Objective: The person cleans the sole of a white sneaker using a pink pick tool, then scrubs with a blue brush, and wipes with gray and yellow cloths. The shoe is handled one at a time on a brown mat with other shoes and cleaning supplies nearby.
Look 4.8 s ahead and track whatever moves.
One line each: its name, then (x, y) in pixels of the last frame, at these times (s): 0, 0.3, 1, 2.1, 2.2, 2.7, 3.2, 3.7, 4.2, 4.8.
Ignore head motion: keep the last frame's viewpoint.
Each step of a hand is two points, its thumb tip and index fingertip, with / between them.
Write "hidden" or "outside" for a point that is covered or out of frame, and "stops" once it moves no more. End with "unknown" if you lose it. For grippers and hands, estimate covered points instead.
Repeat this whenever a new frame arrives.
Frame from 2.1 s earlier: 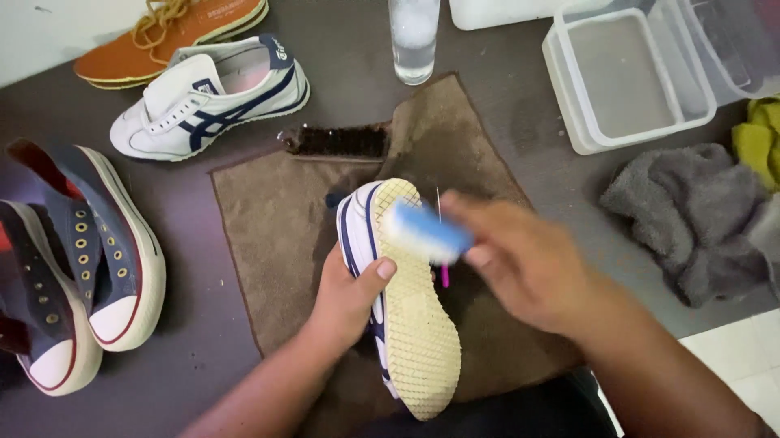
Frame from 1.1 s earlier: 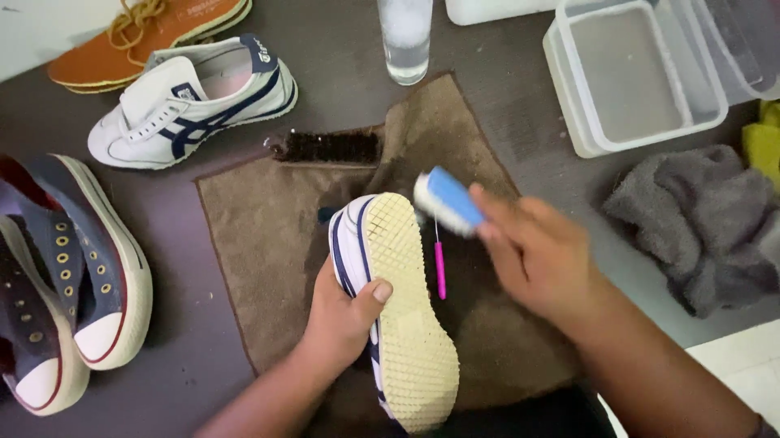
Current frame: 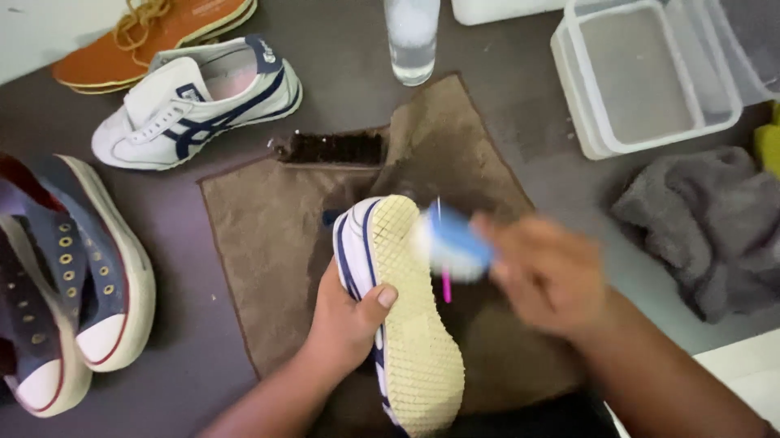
white sneaker with navy stripes: (403, 311) (401, 312) (398, 310) (397, 307) (395, 308) (395, 308) (396, 306) (393, 306) stops
blue scrub brush with red handle: (480, 252) (475, 281) (487, 228) (502, 318) (494, 326) (512, 335) (520, 314) (517, 319) (507, 343) (513, 312)
right hand: (500, 265)/(485, 229) (495, 294)/(470, 254) (490, 236)/(492, 207) (493, 348)/(483, 284) (476, 355)/(475, 298) (500, 369)/(496, 306) (501, 334)/(511, 282) (498, 344)/(510, 289) (494, 369)/(492, 314) (501, 352)/(504, 302)

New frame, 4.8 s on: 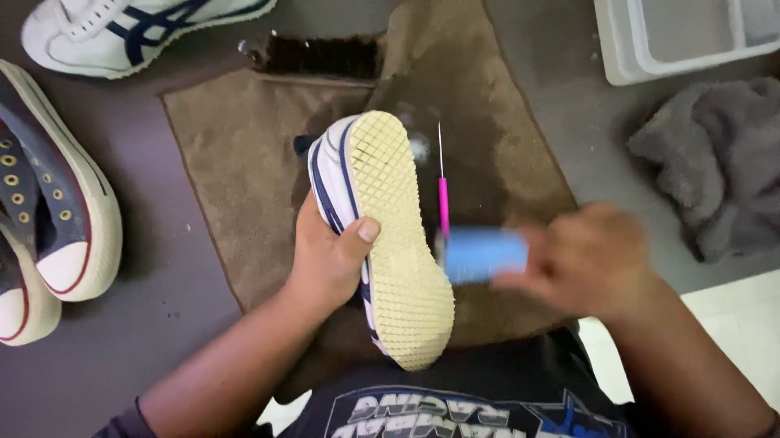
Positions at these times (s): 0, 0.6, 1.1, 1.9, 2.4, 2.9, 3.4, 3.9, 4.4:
blue scrub brush with red handle: (512, 253) (528, 249) (503, 282) (507, 259) (505, 266) (523, 221) (499, 184) (478, 227) (489, 169)
right hand: (497, 293)/(503, 243) (502, 264)/(541, 232) (480, 309)/(503, 264) (484, 285)/(517, 262) (483, 290)/(511, 249) (499, 243)/(541, 205) (479, 206)/(520, 177) (460, 258)/(481, 211) (473, 200)/(508, 147)

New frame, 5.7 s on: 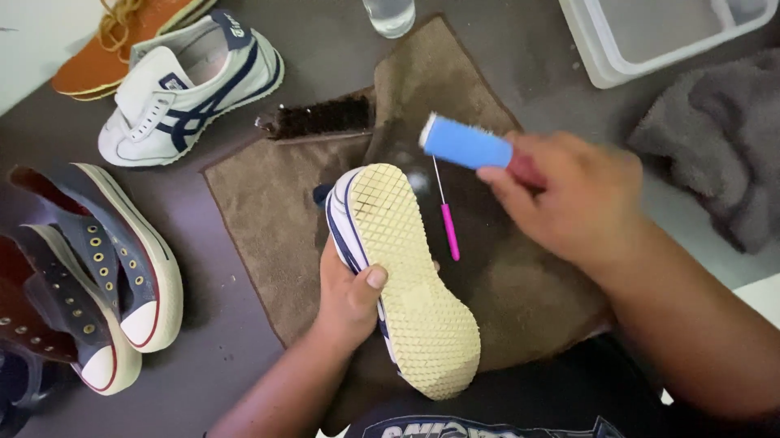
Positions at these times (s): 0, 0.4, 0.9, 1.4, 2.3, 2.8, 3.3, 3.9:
blue scrub brush with red handle: (491, 151) (463, 225) (473, 159) (468, 154) (461, 208) (479, 167) (488, 157) (496, 143)
left hand: (386, 272)/(390, 209) (383, 270)/(381, 206) (386, 271)/(379, 201) (393, 274)/(378, 197) (391, 270)/(382, 198) (386, 273)/(373, 192) (385, 276)/(375, 199) (383, 276)/(372, 200)
right hand: (489, 168)/(510, 142) (451, 253)/(463, 207) (463, 186)/(492, 148) (463, 173)/(491, 144) (450, 240)/(471, 190) (471, 189)/(505, 184) (486, 174)/(507, 150) (497, 164)/(514, 135)

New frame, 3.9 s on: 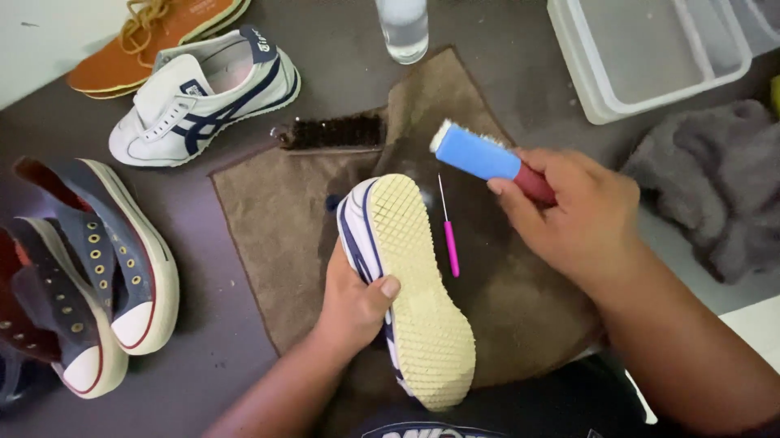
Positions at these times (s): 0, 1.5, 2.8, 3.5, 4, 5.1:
white sneaker with navy stripes: (407, 290) (389, 283) (403, 316) (404, 313) (402, 319) (399, 313)
blue scrub brush with red handle: (501, 163) (483, 186) stops
gray cloth: (709, 186) (710, 180) (431, 212) (473, 310) (486, 200) (483, 245)
left hand: (396, 280)/(383, 209) (364, 266)/(360, 231) (356, 280)/(389, 220) (348, 273)/(382, 216) (383, 324)/(394, 240) (380, 309)/(387, 231)
right hand: (501, 182)/(518, 156) (699, 201)/(692, 150) (436, 219)/(417, 139) (492, 290)/(464, 236) (494, 219)/(472, 157) (504, 267)/(450, 246)

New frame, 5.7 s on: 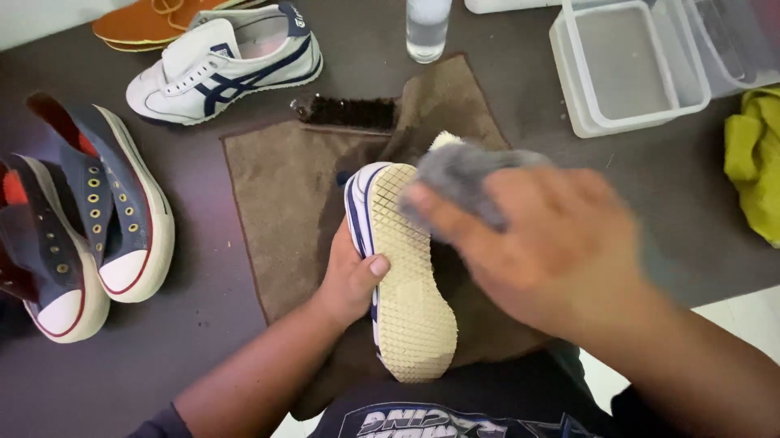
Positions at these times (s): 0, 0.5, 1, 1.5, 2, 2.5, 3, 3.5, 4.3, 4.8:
gray cloth: (473, 189) (464, 206) (493, 187) (481, 201) (414, 233) (410, 231) (427, 285) (456, 254) (477, 246) (453, 252)
left hand: (387, 258)/(393, 190) (389, 254)/(395, 194) (385, 260)/(392, 198) (383, 261)/(390, 194) (383, 255)/(390, 187) (370, 241)/(393, 189) (373, 234)/(396, 198) stops
right hand: (475, 205)/(412, 187) (469, 226)/(425, 208) (489, 203)/(432, 194) (488, 222)/(449, 210) (397, 279)/(372, 250) (417, 267)/(384, 240) (435, 326)/(397, 317) (454, 274)/(416, 272) (484, 271)/(453, 252) (441, 293)/(420, 251)

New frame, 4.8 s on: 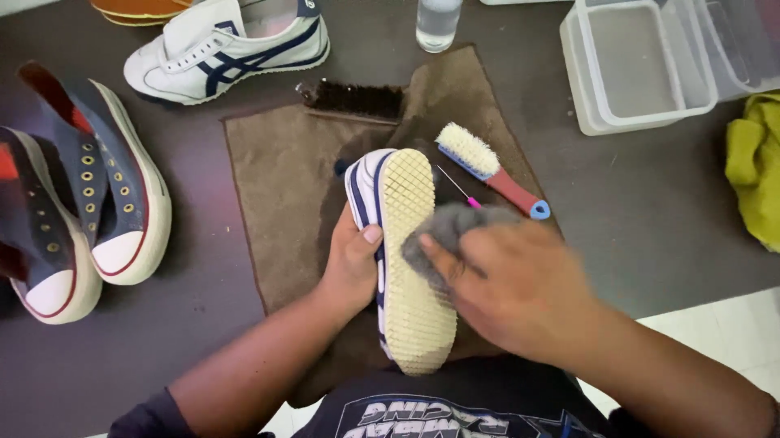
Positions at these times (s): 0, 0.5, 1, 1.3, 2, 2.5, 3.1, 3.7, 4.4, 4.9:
gray cloth: (457, 243) (477, 269) (418, 281) (421, 266) (421, 268) (414, 269) (514, 301) (705, 220) outside (654, 221)
yellow cloth: (756, 168) (756, 168) (756, 168) (756, 168) (756, 168) (756, 168) (756, 168) (756, 168) outside outside
left hand: (380, 227)/(386, 176) (381, 227)/(391, 181) (384, 230)/(399, 184) (378, 223)/(395, 189) (378, 222)/(392, 182) (384, 234)/(389, 193) (373, 222)/(380, 171) (391, 239)/(412, 201) (333, 194)/(411, 179) (358, 199)/(407, 174)
right hand: (443, 284)/(424, 241) (484, 305)/(457, 273) (440, 319)/(392, 286) (435, 311)/(393, 273) (428, 323)/(389, 292) (424, 312)/(379, 272) (542, 308)/(499, 250) outside outside (773, 173)/outside

